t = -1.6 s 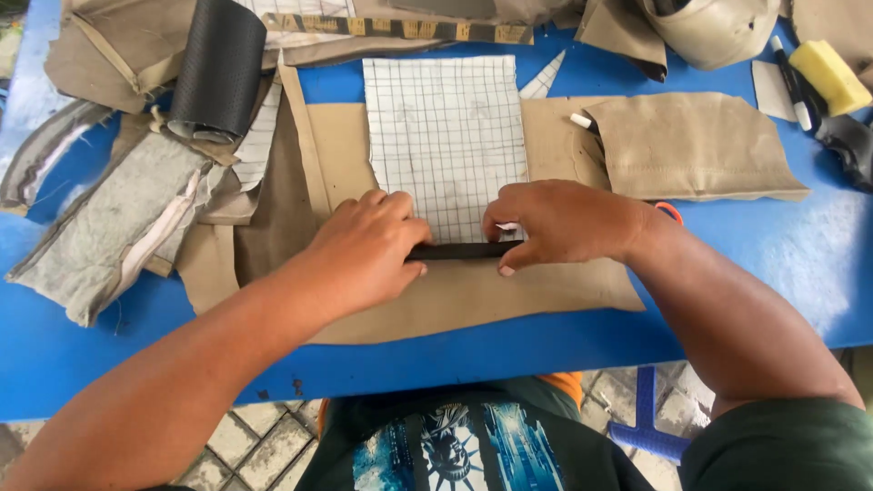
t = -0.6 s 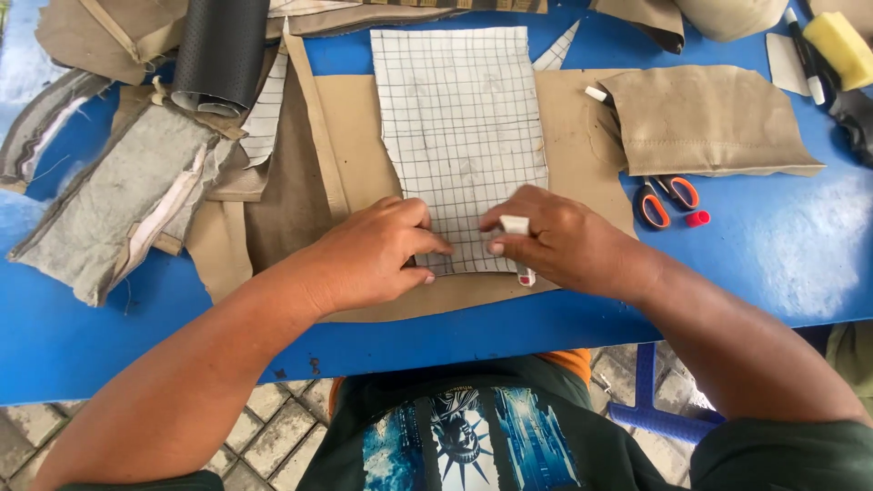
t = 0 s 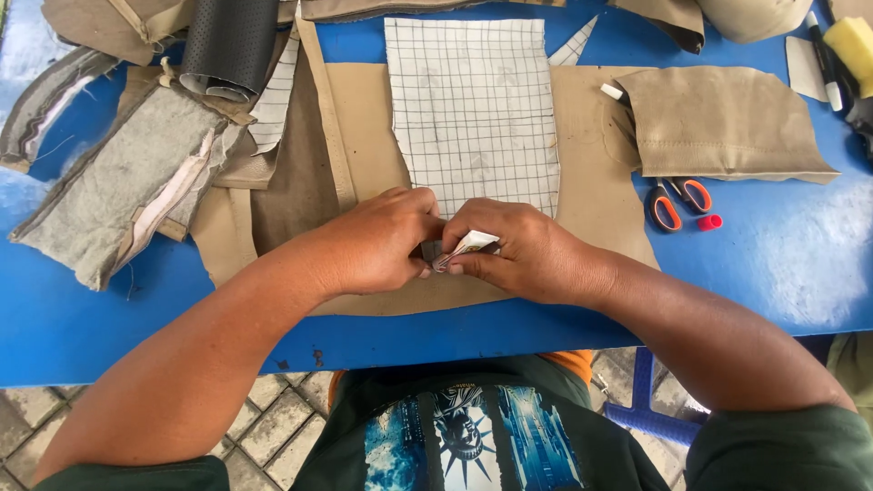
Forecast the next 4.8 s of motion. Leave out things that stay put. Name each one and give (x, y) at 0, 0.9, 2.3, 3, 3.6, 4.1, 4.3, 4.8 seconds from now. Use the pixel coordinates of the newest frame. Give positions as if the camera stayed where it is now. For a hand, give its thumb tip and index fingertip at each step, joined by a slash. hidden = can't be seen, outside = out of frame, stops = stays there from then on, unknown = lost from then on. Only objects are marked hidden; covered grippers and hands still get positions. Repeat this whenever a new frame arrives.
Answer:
black sheet with white grid backing: (473, 140) (480, 138) (476, 128) (474, 125) (476, 120) (475, 112) (474, 112) (472, 105)
small white glue tube: (468, 247) (576, 238) (545, 206) (506, 187) (552, 216) (540, 192) (538, 191) (449, 165)
left hand: (427, 276)/(429, 256) (451, 303)/(455, 258) (509, 325)/(495, 237) (512, 340)/(489, 235) (466, 248)/(460, 224) (462, 217)/(463, 210) (492, 269)/(488, 210) (508, 309)/(487, 211)
right hand: (444, 268)/(442, 252) (552, 256)/(551, 238) (533, 215)/(543, 208) (483, 210)/(483, 198) (533, 230)/(532, 219) (531, 198)/(538, 190) (528, 195)/(536, 186) (427, 178)/(424, 165)

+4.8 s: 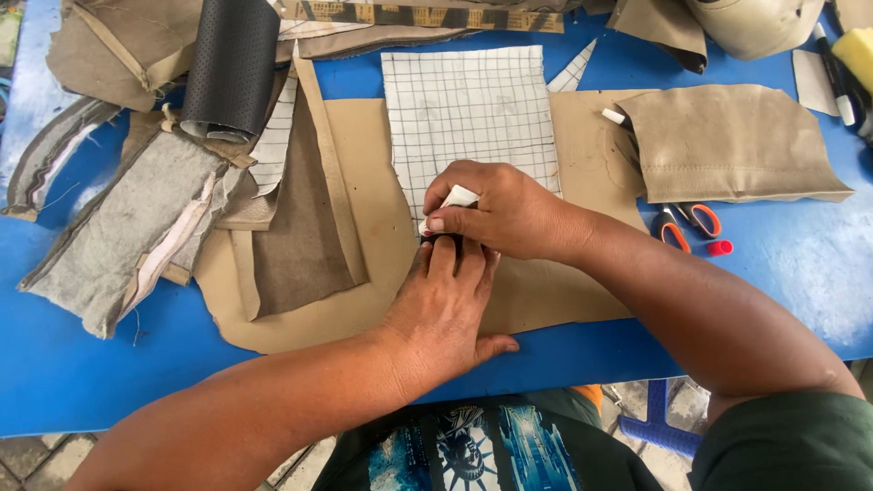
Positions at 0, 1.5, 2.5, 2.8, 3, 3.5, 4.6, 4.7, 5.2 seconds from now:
black sheet with white grid backing: (472, 142) (472, 135) (470, 130) (472, 137) (473, 136) (471, 126) (467, 112) (466, 114) (472, 122)
small white glue tube: (450, 206) (545, 192) (442, 174) (513, 164) (591, 164) (556, 174) (440, 140) (436, 141) (587, 133)
left hand: (514, 347)/(490, 247) (505, 287)/(477, 213) (518, 312)/(496, 228) (520, 311)/(500, 218) (517, 308)/(498, 217) (443, 202)/(444, 196) (509, 293)/(490, 204) (507, 291)/(488, 205) (508, 281)/(498, 197)
right hand: (428, 221)/(425, 206) (523, 203)/(541, 195) (419, 192)/(418, 174) (488, 188)/(487, 178) (566, 184)/(564, 176) (526, 188)/(526, 177) (420, 161)/(416, 141) (412, 158)/(411, 142) (565, 160)/(561, 152)

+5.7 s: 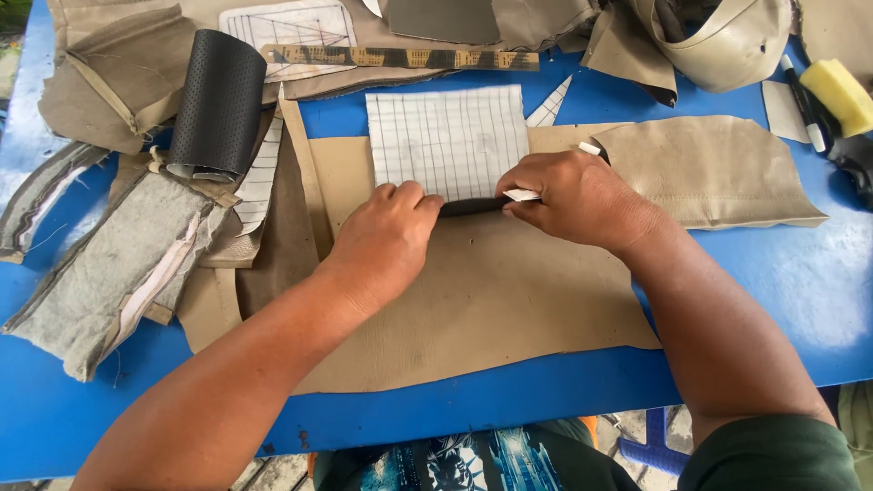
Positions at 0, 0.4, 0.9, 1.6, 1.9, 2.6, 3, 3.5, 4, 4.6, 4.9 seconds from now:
black sheet with white grid backing: (449, 151) (457, 166) (452, 164) (458, 165) (456, 165) (466, 187) (457, 190) (465, 188) stops
small white glue tube: (522, 195) (514, 191) (499, 137) (550, 160) (510, 203) (518, 197) (463, 140) (499, 160) (522, 202) (527, 173) (470, 141)
left hand: (424, 218)/(426, 210) (444, 215)/(433, 226) (488, 291)/(460, 221) (477, 284)/(455, 219) (444, 238)/(443, 211) (477, 279)/(462, 224) (488, 297)/(462, 226) (486, 297)/(463, 226) (438, 216)/(443, 216) (471, 257)/(453, 204) (480, 275)/(451, 202)
right hand: (512, 211)/(505, 197) (508, 212)/(514, 194) (479, 155)/(466, 138) (533, 187)/(525, 180) (503, 228)/(496, 202) (507, 215)/(508, 196) (451, 154)/(441, 137) (493, 170)/(482, 172) (504, 230)/(503, 201) (519, 198)/(511, 165) (463, 156)/(448, 134)

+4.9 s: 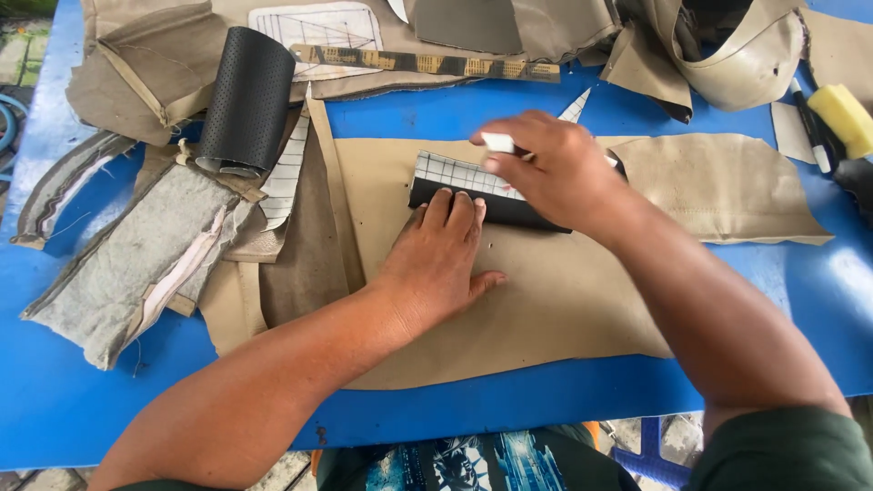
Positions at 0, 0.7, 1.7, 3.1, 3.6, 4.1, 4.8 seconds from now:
black sheet with white grid backing: (488, 194) (494, 194) (511, 194) (523, 221) (508, 209) (501, 161) (489, 184)
small white glue tube: (498, 147) (570, 170) (566, 168) (594, 180) (568, 177) (537, 248) (557, 258)
left hand: (497, 278)/(472, 206) (489, 271)/(473, 206) (485, 184)/(481, 172) (514, 187)/(490, 161) (463, 187)/(457, 181) (433, 92)/(445, 46) (471, 277)/(470, 275)
right hand: (490, 161)/(477, 139) (562, 191)/(554, 183) (543, 194)/(542, 168) (560, 214)/(567, 192) (547, 188)/(555, 176) (526, 272)/(534, 246) (552, 286)/(538, 269)

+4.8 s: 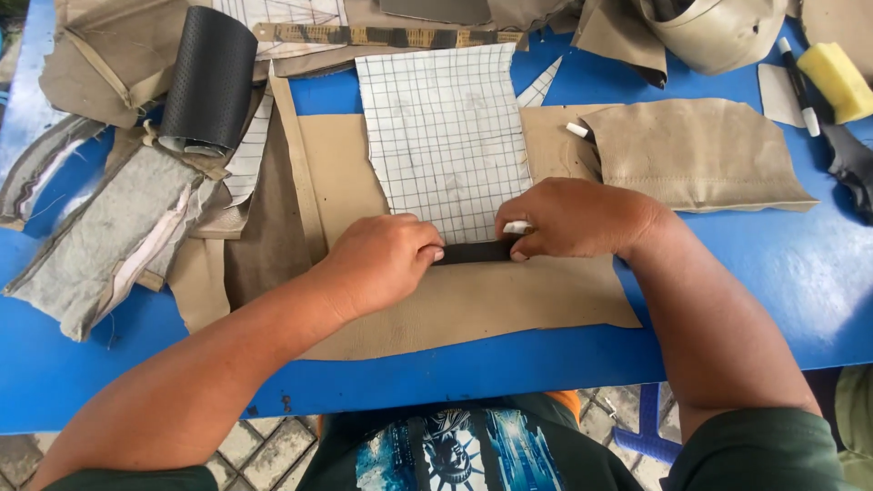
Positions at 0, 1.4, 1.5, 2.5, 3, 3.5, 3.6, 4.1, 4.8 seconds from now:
small white glue tube: (517, 228) (472, 226) (473, 185) (443, 261) (501, 239) (507, 238) (513, 243) (508, 221) (465, 200)
left hand: (433, 249)/(434, 248) (479, 360)/(458, 264) (480, 360)/(457, 264) (411, 292)/(414, 269) (420, 288)/(427, 262) (432, 294)/(427, 267) (425, 275)/(426, 264) (418, 250)/(419, 248) (496, 366)/(468, 261)
right hand: (512, 256)/(500, 240) (473, 241)/(460, 224) (458, 223)/(455, 205) (435, 283)/(423, 264) (506, 261)/(485, 252) (504, 274)/(485, 256) (515, 277)/(495, 253) (511, 242)/(501, 218) (440, 220)/(422, 190)

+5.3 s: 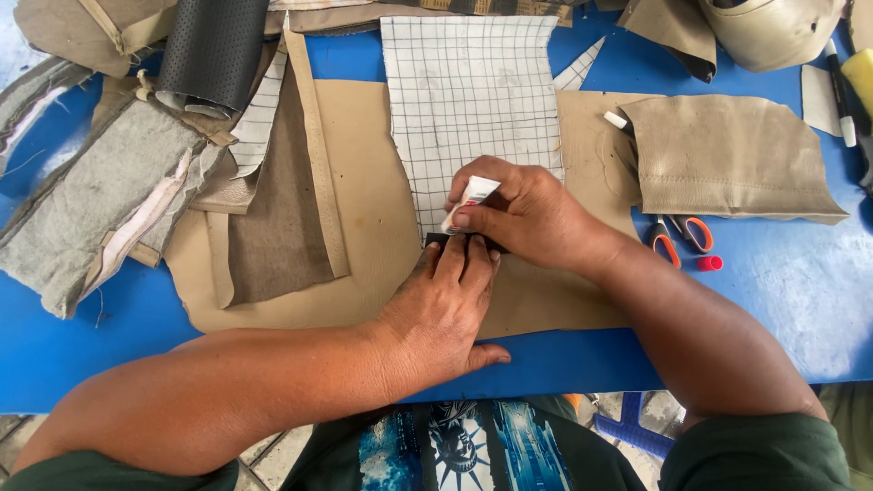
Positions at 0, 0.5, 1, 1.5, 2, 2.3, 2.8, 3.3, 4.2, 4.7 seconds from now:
black sheet with white grid backing: (475, 132) (473, 132) (474, 124) (470, 121) (474, 121) (475, 120) (475, 124) (475, 117) (471, 104) (471, 106)
small white glue tube: (469, 200) (562, 178) (552, 197) (550, 191) (483, 169) (457, 186) (560, 166) (549, 182) (532, 137) (458, 146)
left hand: (512, 362)/(488, 250) (505, 323)/(494, 241) (455, 225)/(448, 211) (493, 306)/(482, 221) (509, 332)/(479, 229) (512, 329)/(475, 218) (492, 288)/(483, 212) (464, 211)/(464, 204) (506, 297)/(489, 211) (502, 295)/(489, 213)
right hand: (454, 217)/(454, 207) (580, 204)/(542, 192) (541, 209)/(536, 210) (538, 207)/(544, 189) (464, 182)/(463, 168) (442, 197)/(433, 184) (547, 183)/(537, 178) (532, 203)/(527, 192) (517, 134)/(499, 106) (437, 153)/(432, 147)

